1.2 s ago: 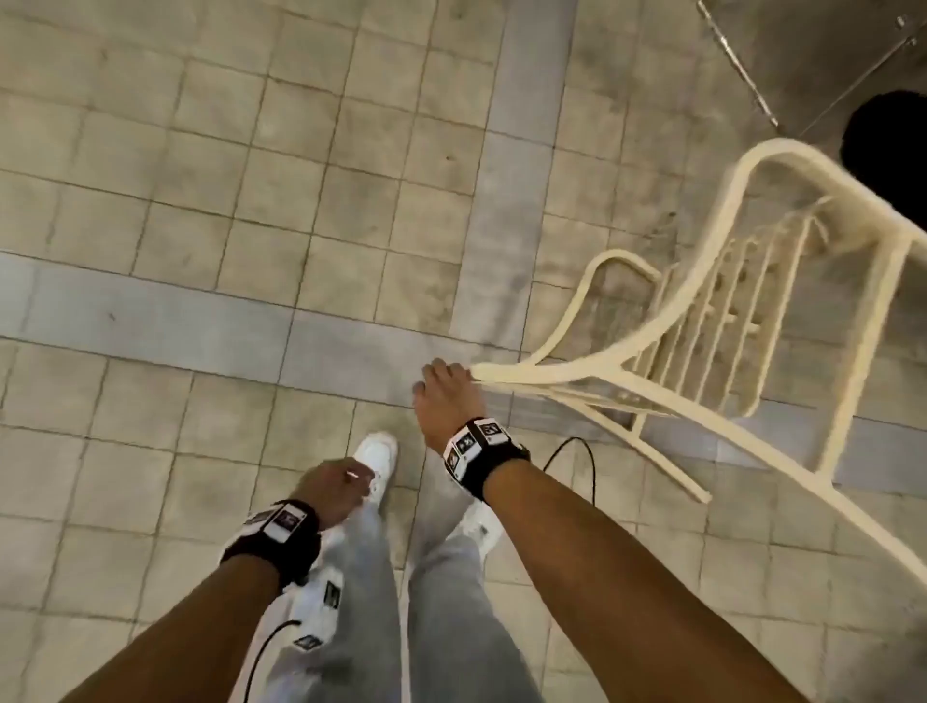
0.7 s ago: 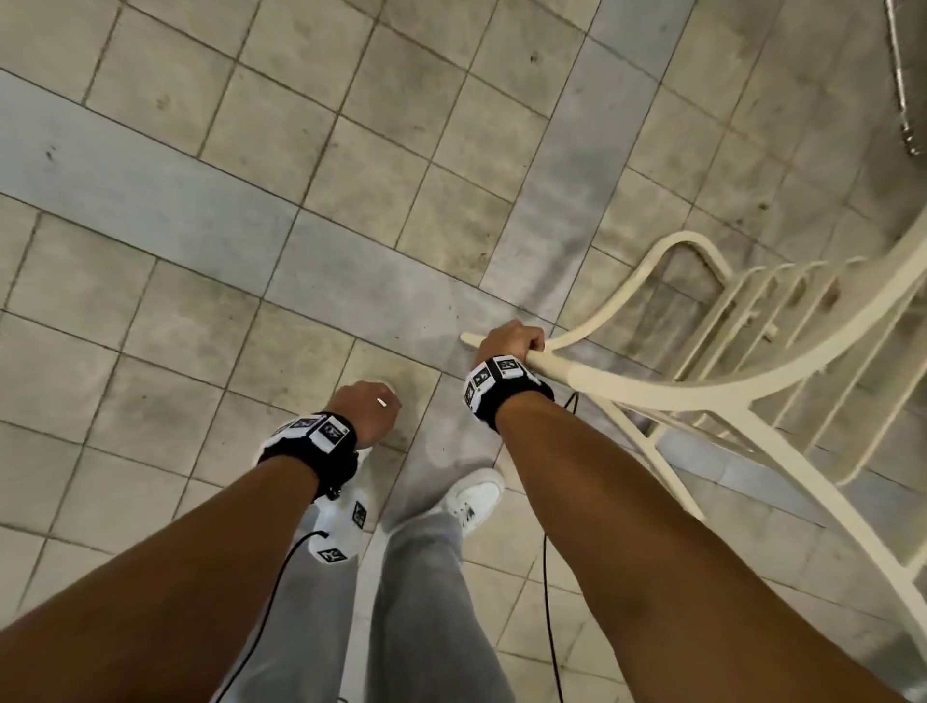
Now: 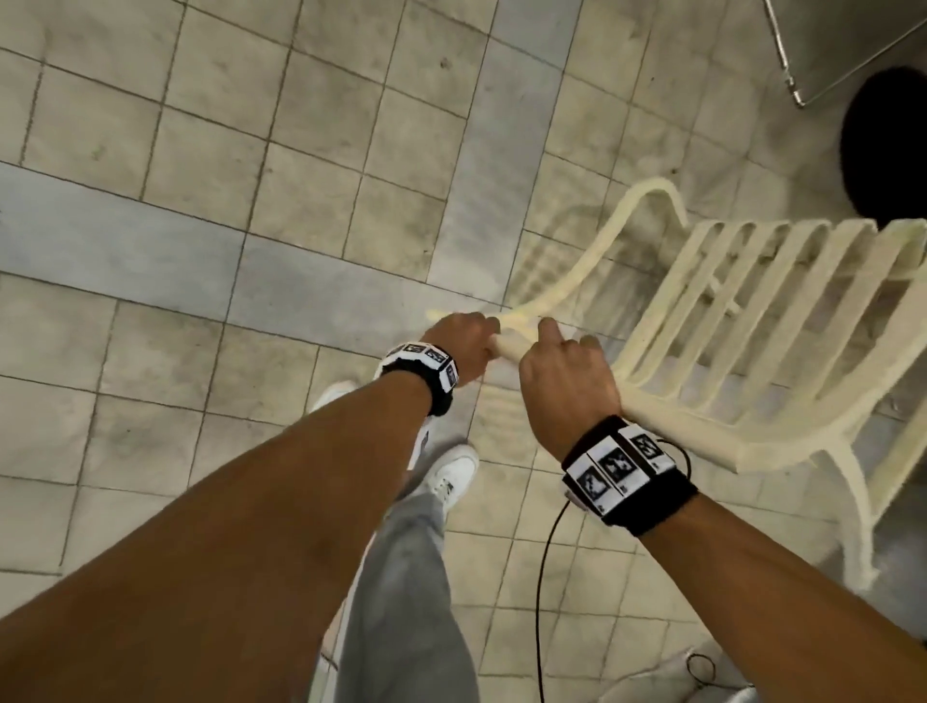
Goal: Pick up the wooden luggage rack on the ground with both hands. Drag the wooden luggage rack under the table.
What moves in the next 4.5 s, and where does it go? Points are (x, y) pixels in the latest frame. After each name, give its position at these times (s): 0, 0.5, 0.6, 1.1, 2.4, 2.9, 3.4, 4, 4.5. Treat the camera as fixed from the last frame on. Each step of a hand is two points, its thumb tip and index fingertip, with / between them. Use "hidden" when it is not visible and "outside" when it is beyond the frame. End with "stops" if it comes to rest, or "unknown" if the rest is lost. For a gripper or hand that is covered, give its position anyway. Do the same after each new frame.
cream wooden slatted luggage rack: (746, 333) (842, 377) (880, 393) outside outside outside outside outside outside
left hand: (493, 354)/(491, 338) (531, 376)/(519, 352) (570, 396)/(553, 363) outside/(878, 572) (307, 620)/(333, 541) unknown
right hand: (546, 385)/(544, 370) (665, 480)/(657, 486) (750, 540)/(750, 554) outside outside outside/(919, 685) outside outside outside

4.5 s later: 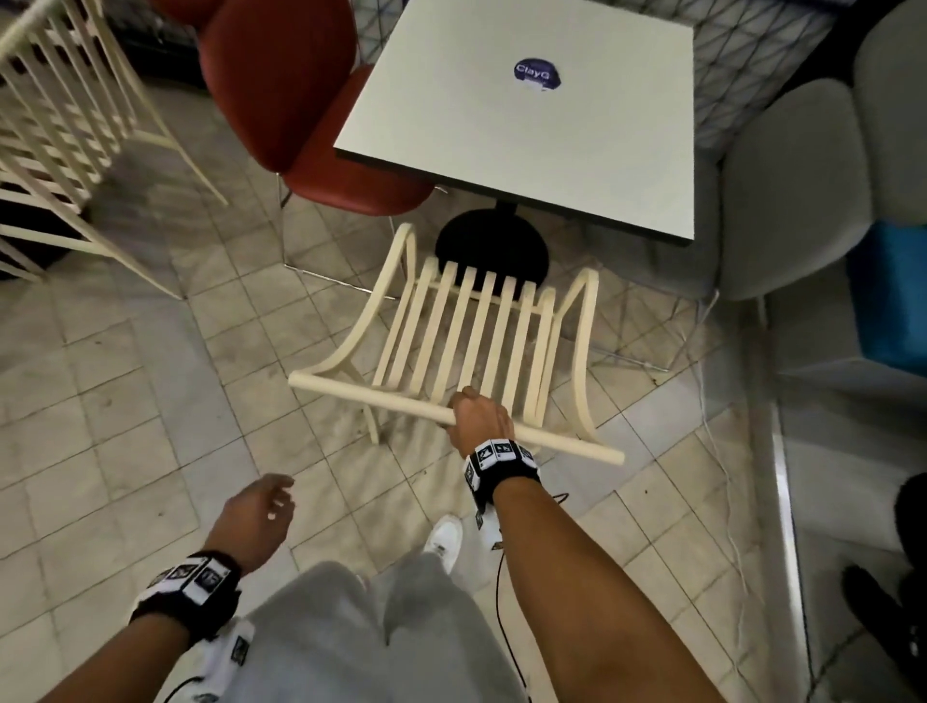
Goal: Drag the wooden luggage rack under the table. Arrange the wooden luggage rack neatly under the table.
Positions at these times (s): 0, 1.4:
cream wooden slatted luggage rack: (466, 348) (476, 287)
left hand: (289, 509)/(291, 493) (407, 330)/(398, 325)
right hand: (446, 425)/(453, 415) (551, 372)/(552, 360)

